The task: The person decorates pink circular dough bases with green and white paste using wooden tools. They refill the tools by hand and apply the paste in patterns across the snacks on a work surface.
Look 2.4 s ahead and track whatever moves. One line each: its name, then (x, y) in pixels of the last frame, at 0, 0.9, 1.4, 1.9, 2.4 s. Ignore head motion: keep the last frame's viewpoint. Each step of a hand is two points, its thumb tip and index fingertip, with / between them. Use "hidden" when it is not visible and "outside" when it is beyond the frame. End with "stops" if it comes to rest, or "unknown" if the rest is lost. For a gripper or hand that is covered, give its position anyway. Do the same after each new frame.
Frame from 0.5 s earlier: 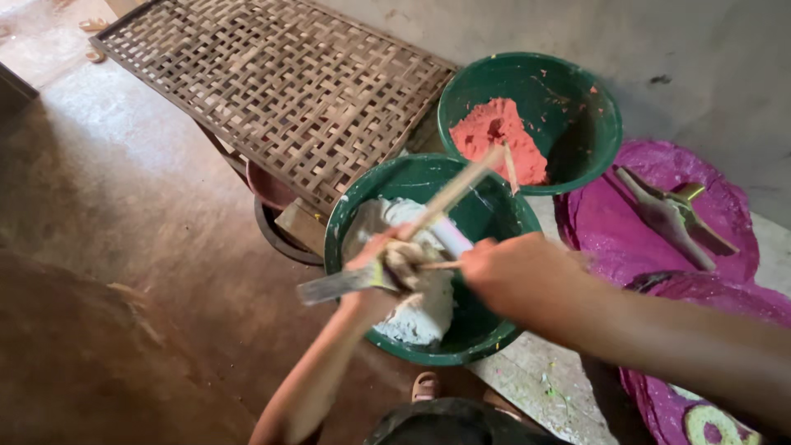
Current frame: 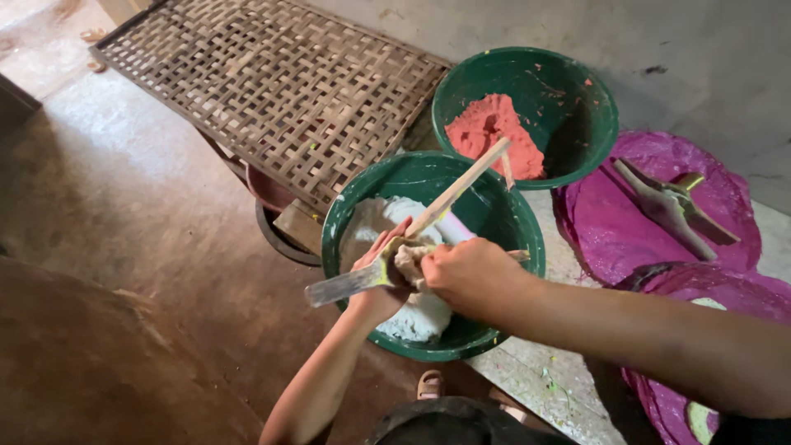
wooden dough press with white plunger: (395, 256) (371, 211) (532, 258) outside outside
wooden stick for white paste: (509, 256) (430, 250) (445, 274) (461, 297) (461, 297)
left hand: (417, 262)/(406, 214) (380, 218)/(359, 183) (484, 314)/(497, 314) outside outside
right hand: (442, 273)/(445, 265) (440, 267)/(427, 244) (619, 262)/(578, 193) outside outside

